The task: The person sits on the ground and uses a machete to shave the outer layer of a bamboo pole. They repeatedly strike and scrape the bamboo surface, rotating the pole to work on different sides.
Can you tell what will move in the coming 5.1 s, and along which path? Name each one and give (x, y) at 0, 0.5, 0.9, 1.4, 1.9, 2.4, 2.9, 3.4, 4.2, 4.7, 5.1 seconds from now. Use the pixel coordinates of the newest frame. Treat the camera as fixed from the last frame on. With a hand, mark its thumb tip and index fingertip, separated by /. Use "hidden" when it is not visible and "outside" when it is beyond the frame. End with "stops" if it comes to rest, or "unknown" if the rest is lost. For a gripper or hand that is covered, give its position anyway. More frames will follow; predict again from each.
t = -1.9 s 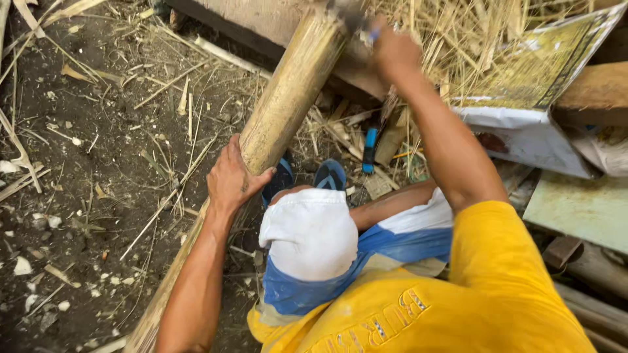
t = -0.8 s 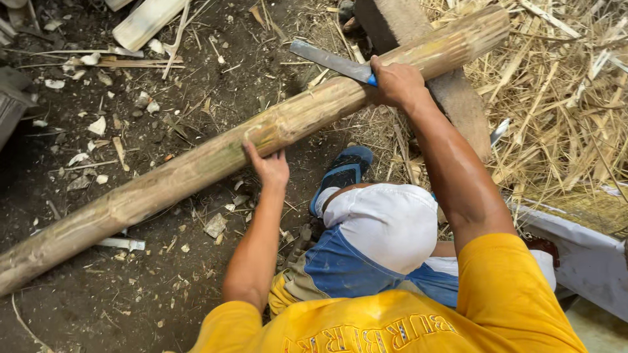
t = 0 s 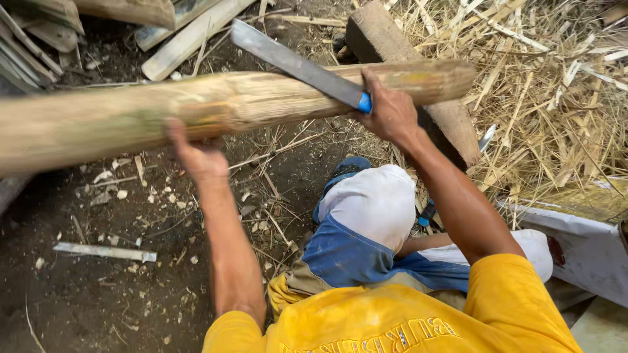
thick bamboo pole: (196, 108) (182, 46) (236, 111) (322, 152) (300, 142) (326, 155) (297, 167) (290, 162) (287, 165) (293, 164) (293, 166)
blue-handled machete: (314, 76) (322, 53) (362, 87) (390, 145) (427, 148) (470, 93) (440, 109) (379, 105) (467, 102) (412, 101) (464, 93)
left hand: (181, 128)/(163, 122) (156, 32)/outside (250, 69)/outside (333, 151)/(328, 100) (319, 130)/(311, 108) (371, 117)/(358, 124) (309, 144)/(293, 145) (357, 159)/(346, 116) (359, 161)/(347, 124) stops
right hand: (348, 118)/(364, 70) (350, 111)/(367, 102) (344, 103)/(362, 107) (381, 158)/(393, 161) (454, 178)/(465, 174) (479, 121)/(483, 112) (453, 150)/(459, 145) (416, 141)/(419, 139) (473, 130)/(479, 128) (440, 132)/(441, 129) (473, 117)/(471, 112)

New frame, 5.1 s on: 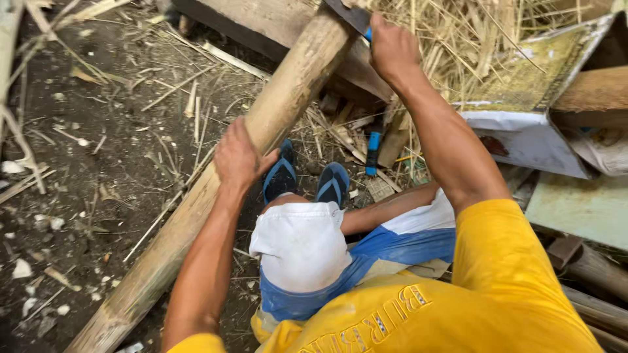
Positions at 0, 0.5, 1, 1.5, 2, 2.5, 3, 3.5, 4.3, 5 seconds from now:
thick bamboo pole: (201, 201) (233, 189) (207, 194) (203, 195) (206, 199) (203, 199) (200, 197) (202, 196) (238, 185) (206, 192)
blue-handled machete: (351, 16) (419, 1) (293, 53) (264, 109) (295, 70) (357, 22) (338, 18) outside (308, 40) (264, 111)
left hand: (276, 156)/(237, 118) (278, 160)/(245, 118) (276, 157)/(238, 115) (276, 153)/(239, 119) (281, 152)/(244, 113) (280, 149)/(240, 112) (276, 149)/(239, 110) (277, 147)/(239, 106) (274, 146)/(239, 106) (277, 152)/(238, 115)
right hand: (372, 43)/(369, 37) (416, 32)/(421, 20) (341, 97)/(342, 90) (342, 89)/(342, 83) (366, 65)/(366, 63) (378, 51)/(377, 42) (357, 56)/(357, 50) (388, 34)/(388, 21) (354, 70)/(352, 66) (340, 89)/(338, 85)

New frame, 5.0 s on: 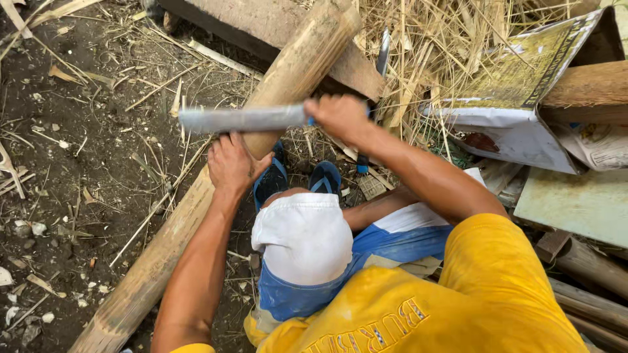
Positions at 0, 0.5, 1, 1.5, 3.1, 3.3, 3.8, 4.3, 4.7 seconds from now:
blue-handled machete: (257, 119) (341, 27) (390, 11) (306, 46) (344, 27) (266, 95) (276, 93) (287, 72) (299, 49)
left hand: (271, 159)/(231, 123) (275, 158)/(234, 119) (277, 159)/(238, 119) (279, 156)/(241, 118) (277, 151)/(241, 113) (277, 147)/(240, 110) stops
right hand: (332, 95)/(330, 92) (365, 55)/(365, 51) (388, 33)/(388, 26) (355, 76)/(354, 73) (360, 65)/(360, 62) (331, 103)/(333, 101) (342, 84)/(348, 82) (351, 69)/(352, 72) (360, 64)/(361, 66)

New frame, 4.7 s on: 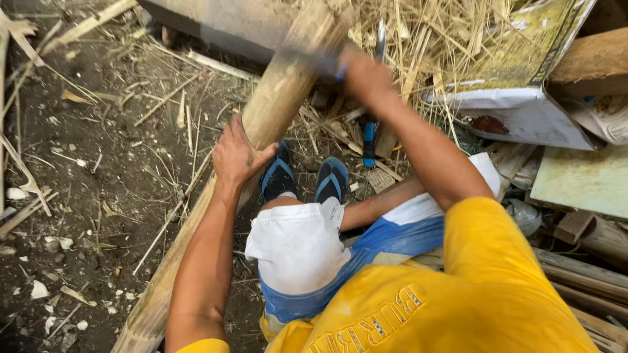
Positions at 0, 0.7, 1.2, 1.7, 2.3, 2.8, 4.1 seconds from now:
thick bamboo pole: (204, 206) (242, 189) (238, 190) (207, 201) (208, 210) (236, 188) (238, 187)
blue-handled machete: (289, 51) (336, 20) (277, 63) (263, 78) (365, 13) (324, 33) (259, 82)
right hand: (351, 60)/(353, 62) (359, 53)/(360, 45) (343, 80)/(340, 79) (331, 90)/(330, 84) (376, 34)/(376, 25) (354, 77)/(362, 62) (328, 74)/(327, 70)

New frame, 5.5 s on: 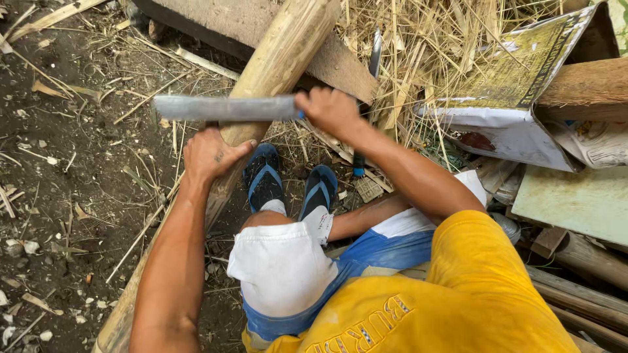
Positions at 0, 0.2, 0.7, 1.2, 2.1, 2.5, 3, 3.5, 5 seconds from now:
blue-handled machete: (240, 109) (351, 3) (310, 14) (337, 14) (329, 18) (341, 17) (354, 19) (269, 78) (339, 13)
left hand: (252, 144)/(217, 115) (253, 143)/(216, 108) (251, 140)/(217, 104) (252, 145)/(212, 108) (267, 150)/(233, 106) (270, 145)/(236, 102) (269, 144)/(233, 102) (265, 145)/(232, 101) (240, 112)/(237, 122)
right hand: (318, 84)/(317, 82) (357, 36)/(357, 16) (344, 46)/(344, 42) (347, 56)/(350, 50) (351, 59)/(350, 48) (363, 41)/(362, 44) (374, 55)/(373, 41) (337, 74)/(338, 78) (370, 43)/(366, 36)

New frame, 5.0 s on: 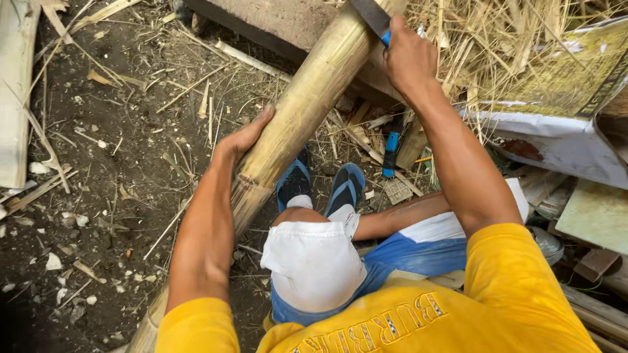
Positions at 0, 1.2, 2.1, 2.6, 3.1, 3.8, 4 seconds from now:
thick bamboo pole: (253, 186) (220, 207) (224, 193) (257, 185) (259, 180) (260, 184) (258, 178)
blue-handled machete: (371, 16) (348, 39) (333, 42) (341, 52) (326, 55) (398, 24) (365, 33)
left hand: (271, 110)/(267, 121) (300, 146)/(259, 111) (299, 143)/(260, 107) (294, 142)/(259, 105) stops
right hand: (401, 45)/(397, 38) (377, 73)/(372, 65) (367, 71)/(364, 67) (373, 91)/(372, 84) (371, 83)/(370, 85) (401, 45)/(398, 26) (386, 70)/(384, 62)

